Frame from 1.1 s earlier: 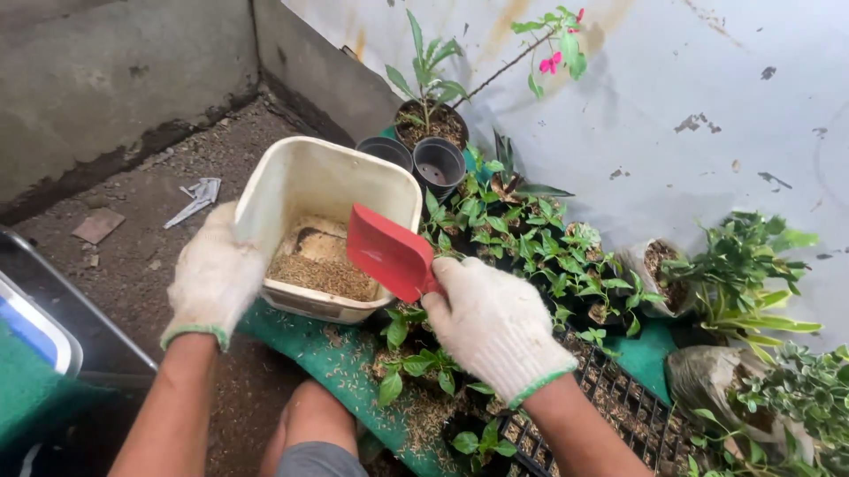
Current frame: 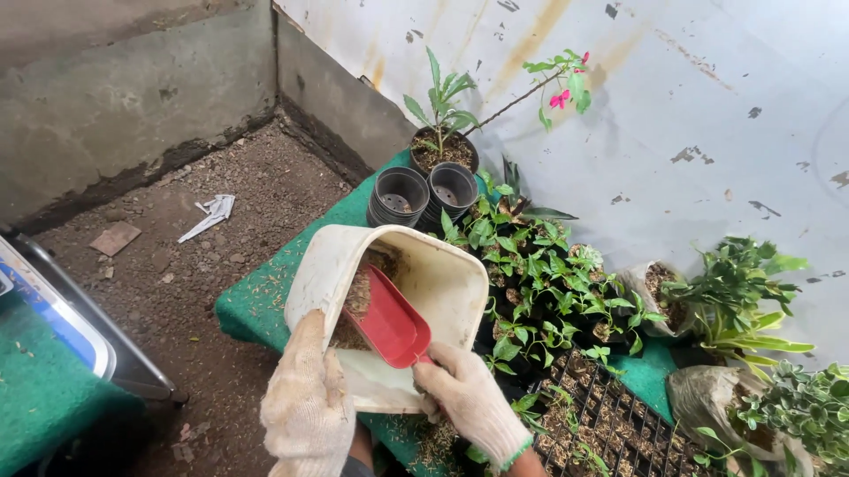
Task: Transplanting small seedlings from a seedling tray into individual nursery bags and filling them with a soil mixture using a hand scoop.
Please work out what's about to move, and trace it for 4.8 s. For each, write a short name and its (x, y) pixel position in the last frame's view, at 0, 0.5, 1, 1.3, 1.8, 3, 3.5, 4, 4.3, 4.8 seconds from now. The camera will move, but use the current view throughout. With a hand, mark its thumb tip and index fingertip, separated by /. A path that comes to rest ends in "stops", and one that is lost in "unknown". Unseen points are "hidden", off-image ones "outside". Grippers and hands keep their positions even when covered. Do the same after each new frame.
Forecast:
white plastic soil tub: (387, 315) (380, 276) (332, 237) stops
red hand scoop: (391, 322) (442, 326) outside outside outside (365, 284) (381, 255) stops
seedling in black nursery bag: (480, 457) (480, 457) (480, 457) (480, 457) (490, 456) (472, 454) (498, 457) (498, 456) (501, 449) (497, 442)
left hand: (322, 358)/(315, 315) (305, 303)/(293, 262) (375, 362)/(364, 340) outside outside outside (496, 474)/(458, 423) (477, 447)/(470, 405) (480, 442)/(481, 427) (482, 442)/(478, 422)
right hand: (415, 367)/(420, 385) (483, 387)/(478, 397) outside outside outside (395, 283)/(419, 287) (526, 468)/(528, 472) (528, 457)/(518, 473) (533, 462)/(533, 443) outside/(493, 454)

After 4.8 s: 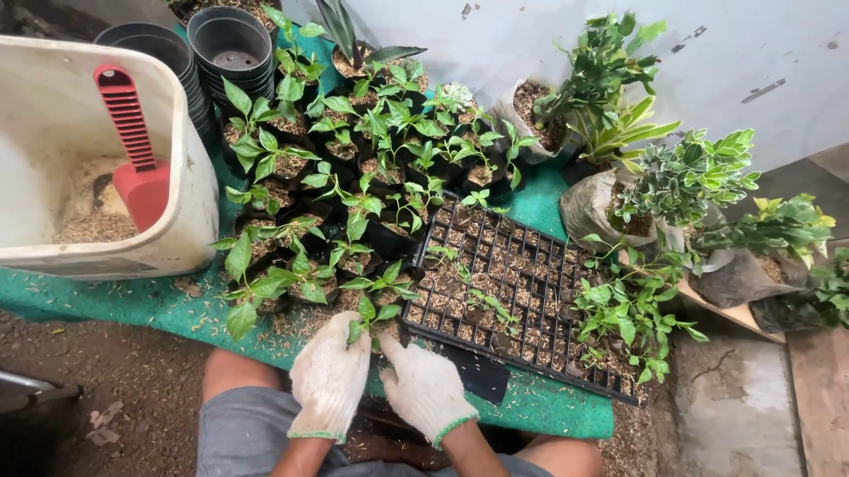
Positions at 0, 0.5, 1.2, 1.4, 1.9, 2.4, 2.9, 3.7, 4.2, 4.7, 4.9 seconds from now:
seedling in black nursery bag: (378, 327) (380, 326) (372, 331) (368, 319) (350, 295) (355, 308) stops
left hand: (358, 334)/(356, 315) (364, 335)/(355, 314) (347, 327)/(358, 327) (346, 315)/(352, 317) (341, 346)/(328, 315) (331, 352)/(308, 319) (420, 330)/(400, 270) (351, 354)/(358, 362) (368, 361)/(364, 334) (359, 368)/(361, 353) (374, 374)/(378, 358)
right hand: (388, 371)/(384, 338) (394, 365)/(383, 342) (381, 353)/(379, 350) (378, 345)/(375, 342) (356, 318)/(357, 316) (428, 329)/(413, 309) (488, 323)/(428, 305) (418, 347)/(407, 328) (406, 361)/(383, 358) (464, 358)/(455, 353) (505, 376)/(497, 375)

